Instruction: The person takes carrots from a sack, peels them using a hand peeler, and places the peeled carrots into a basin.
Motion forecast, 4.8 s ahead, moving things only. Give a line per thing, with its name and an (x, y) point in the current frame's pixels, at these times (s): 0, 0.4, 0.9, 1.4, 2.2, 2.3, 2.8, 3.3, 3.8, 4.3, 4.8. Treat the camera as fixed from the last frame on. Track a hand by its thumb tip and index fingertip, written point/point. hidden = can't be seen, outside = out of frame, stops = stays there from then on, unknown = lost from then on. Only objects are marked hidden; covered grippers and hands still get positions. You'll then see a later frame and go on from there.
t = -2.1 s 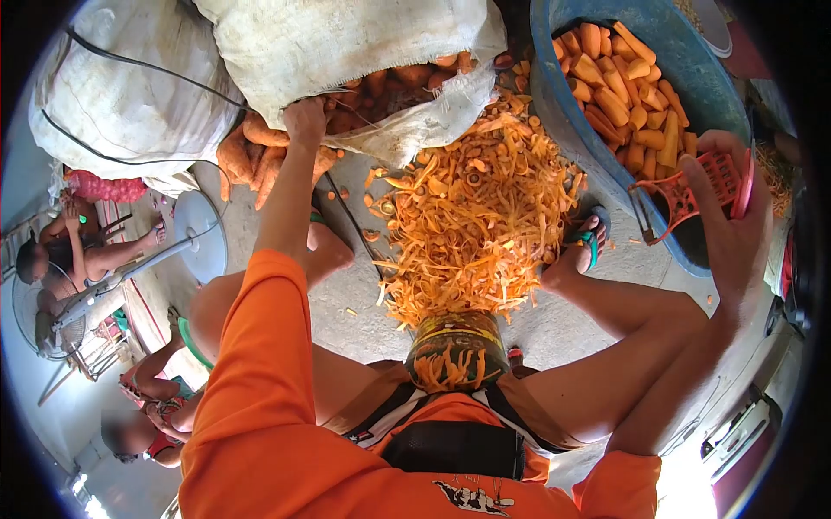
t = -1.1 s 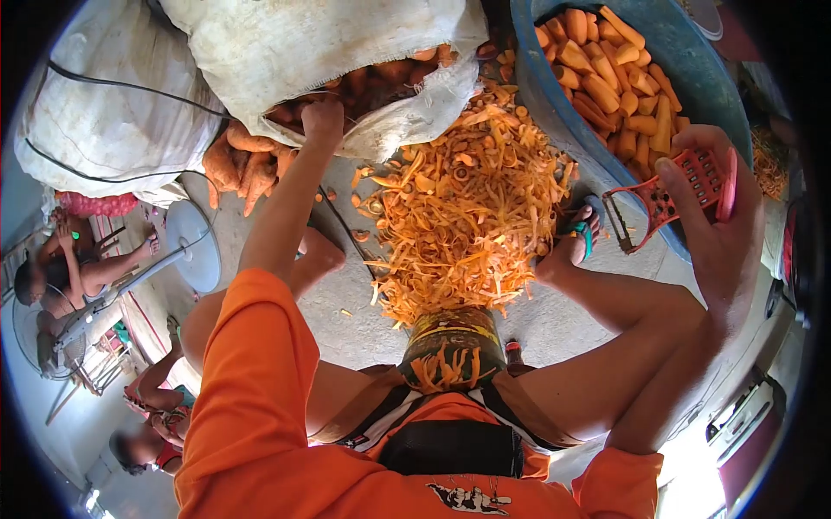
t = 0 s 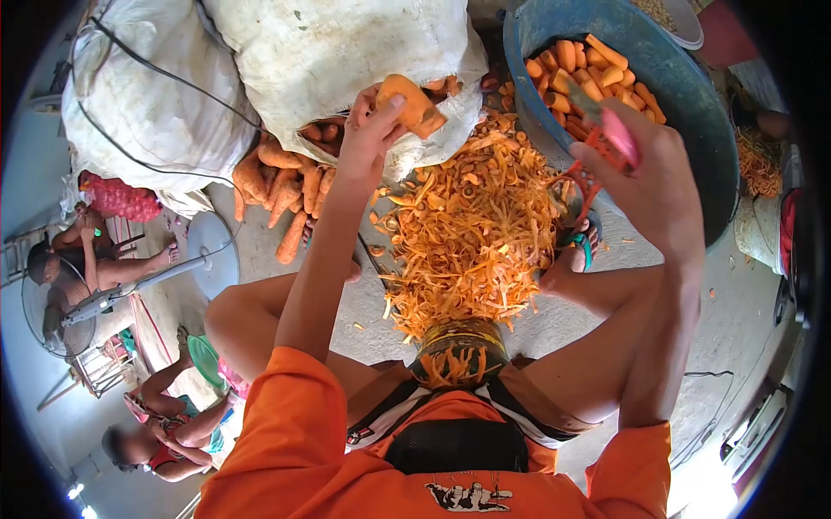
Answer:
red-orange hand peeler: (595, 162) (496, 260) (468, 280) (527, 203) (486, 275) (483, 282) (543, 207) (476, 293) (506, 270) (527, 235) (496, 270)
pink-handled knife: (610, 127) (491, 197) (461, 223) (536, 149) (481, 222) (476, 230) (610, 178) (589, 258) (631, 247) (636, 225) (627, 251)
short thick carrot: (409, 105) (392, 187) (408, 223) (388, 244) (405, 240) (405, 251) (412, 257) (427, 287) (428, 293) (424, 333) (433, 293)
left hand: (397, 100)/(392, 88) (407, 196)/(399, 160) (431, 249)/(399, 208) (370, 271)/(389, 201) (423, 266)/(401, 221) (433, 278)/(396, 231) (415, 288)/(404, 190) (442, 349)/(439, 234) (434, 366)/(424, 221) (424, 389)/(430, 254) (439, 361)/(432, 214)
right hand: (585, 147)/(600, 115) (489, 234)/(504, 198) (465, 246)/(469, 220) (517, 171)/(538, 172) (473, 243)/(490, 219) (469, 256)/(482, 232) (532, 187)/(542, 164) (457, 283)/(486, 249) (488, 259)/(511, 228) (498, 238)/(515, 205) (476, 261)/(492, 234)

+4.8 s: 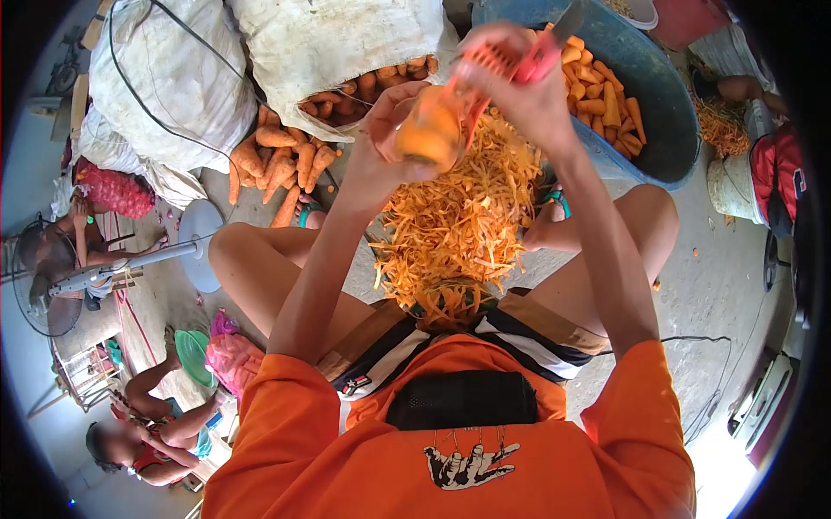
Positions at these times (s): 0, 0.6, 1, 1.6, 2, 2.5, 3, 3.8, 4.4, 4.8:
red-orange hand peeler: (470, 80) (493, 60) (480, 77) (498, 60) (481, 66) (491, 59) (463, 99) (468, 76) (458, 92) (451, 101)
pink-handled knife: (547, 49) (562, 37) (552, 46) (568, 34) (540, 47) (560, 33) (539, 59) (535, 44) (538, 50) (533, 57)
short thick carrot: (428, 128) (422, 140) (427, 135) (431, 157) (412, 144) (422, 143) (411, 136) (414, 154) (402, 128) (406, 133)
left hand: (439, 173)/(423, 85) (430, 198)/(431, 89) (433, 186)/(427, 92) (428, 218)/(442, 105) (396, 191)/(425, 99) (430, 191)/(430, 96) (414, 177)/(416, 92) (409, 191)/(426, 107) (412, 166)/(414, 86) (419, 169)/(414, 91)
right hand: (455, 69)/(463, 59) (478, 46)/(488, 41) (462, 65)/(472, 56) (487, 42)/(497, 36) (475, 49)/(485, 45) (474, 51)/(484, 41) (448, 76)/(458, 68) (458, 60)/(464, 54) (451, 60)/(459, 53) (441, 67)/(454, 54)

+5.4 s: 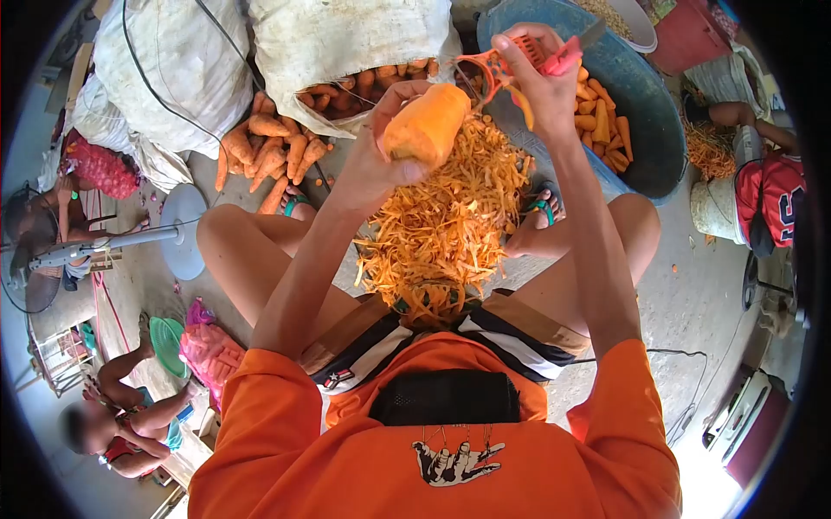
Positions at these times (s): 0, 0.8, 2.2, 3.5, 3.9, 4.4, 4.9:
red-orange hand peeler: (499, 65) (487, 66) (453, 96) (443, 163) (438, 170) (482, 131) (445, 158)
pink-handled knife: (570, 52) (563, 52) (532, 70) (431, 115) (423, 119) (481, 82) (438, 102)
short thick carrot: (426, 126) (415, 114) (409, 115) (385, 112) (385, 108) (400, 131) (397, 118)
left hand: (434, 169)/(436, 91) (425, 156)/(423, 83) (433, 157)/(416, 83) (428, 133)/(416, 124) (419, 127)/(415, 119) (427, 157)/(418, 133) (420, 140)/(407, 117)
right hand: (497, 44)/(506, 36) (481, 46)/(493, 40) (455, 66)/(464, 55) (436, 135)/(438, 118) (428, 136)/(427, 120) (475, 106)/(491, 100) (435, 129)/(442, 119)

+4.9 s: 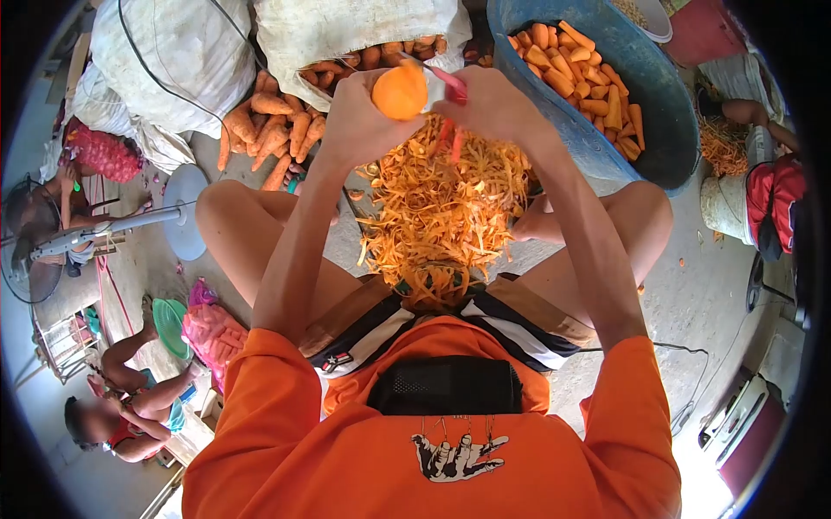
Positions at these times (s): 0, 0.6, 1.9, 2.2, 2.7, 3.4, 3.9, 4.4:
red-orange hand peeler: (451, 136) (475, 118) (630, 60) (611, 47) (605, 45) (592, 37) (522, 77) (502, 116)
pink-handled knife: (444, 78) (476, 72) (673, 59) (650, 42) (643, 39) (640, 23) (533, 39) (500, 74)
long tapered carrot: hidden hidden hidden hidden hidden (400, 60) (405, 70) (429, 86)
left hand: (424, 116)/(411, 92) (434, 119)/(420, 97) (335, 85)/(323, 82) (335, 82)/(323, 81) (321, 91)/(332, 69) (402, 57)/(399, 54) (415, 59)/(413, 46) (446, 109)/(445, 100)
right hand: (441, 105)/(448, 95) (465, 97)/(482, 91) (643, 55)/(642, 35) (618, 22)/(616, 16) (607, 19)/(608, 17) (594, 14)/(595, 8) (521, 51)/(527, 40) (499, 89)/(507, 73)

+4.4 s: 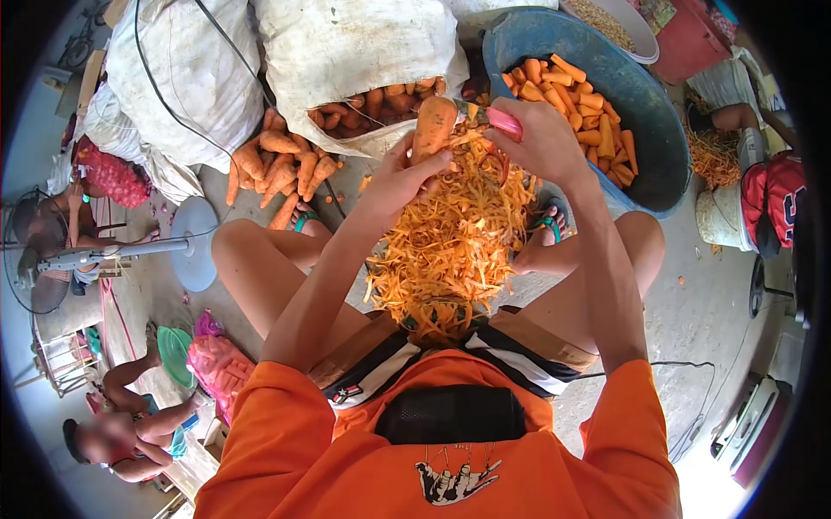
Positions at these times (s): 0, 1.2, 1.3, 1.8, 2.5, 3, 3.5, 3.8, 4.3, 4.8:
red-orange hand peeler: (499, 160) (505, 152) (512, 146) (472, 161) (493, 149) (435, 172) (437, 151) (433, 170) (477, 105) (481, 99)
pink-handled knife: (496, 119) (496, 102) (514, 101) (473, 116) (493, 105) (481, 148) (486, 123) (480, 149) (520, 95) (528, 85)
long tapered carrot: (431, 134) (437, 125) (429, 120) (385, 137) (413, 143) (421, 188) (416, 188) (409, 184) (416, 183) (414, 174)
left hand: (447, 155)/(446, 145) (436, 142)/(429, 132) (430, 136)/(421, 124) (358, 109)/(389, 102) (428, 141)/(426, 115) (416, 130)/(433, 129) (414, 136)/(430, 126) (411, 126)/(427, 122) (418, 140)/(430, 134) (410, 129)/(428, 127)
right hand: (495, 134)/(502, 118) (503, 117)/(515, 124) (515, 111)/(528, 122) (462, 132)/(472, 128) (486, 124)/(498, 128) (424, 174)/(436, 139) (438, 126)/(452, 119) (427, 159)/(432, 138) (466, 97)/(474, 91) (469, 93)/(472, 90)

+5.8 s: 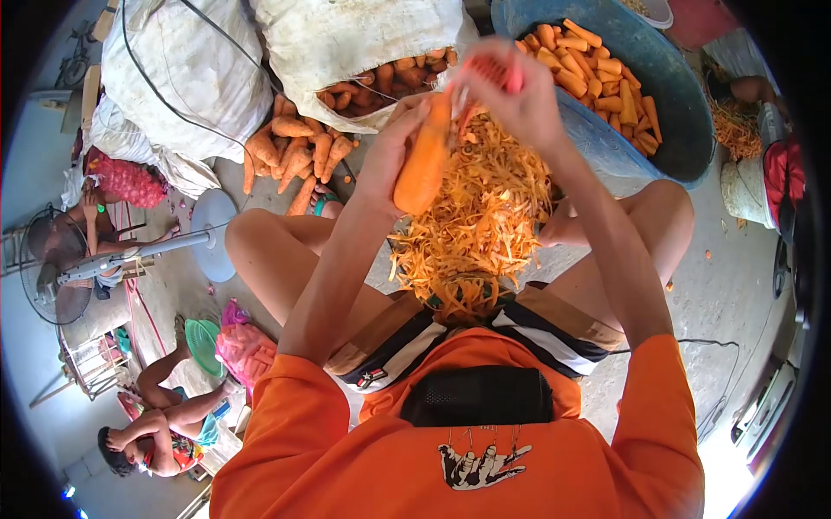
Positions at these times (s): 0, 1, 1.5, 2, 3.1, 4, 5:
red-orange hand peeler: (473, 80) (437, 143) (486, 63) (470, 86) (467, 84) (444, 137) (518, 54)
pink-handled knife: (514, 71) (488, 125) (533, 48) (523, 63) (518, 68) (494, 112) (569, 31)
long tapered carrot: (425, 154) (406, 160) (417, 157) (420, 149) (414, 148) (414, 159) (475, 181)
left hand: (423, 103)/(437, 100) (410, 95)/(432, 95) (420, 102)/(438, 102) (416, 93)/(435, 94) (404, 97)/(428, 94) (411, 94)/(435, 96) (487, 153)/(474, 161)
right hand: (460, 78)/(465, 61) (426, 134)/(445, 120) (474, 48)/(479, 42) (451, 81)/(464, 53) (452, 80)/(456, 67) (433, 119)/(448, 102) (516, 34)/(522, 29)

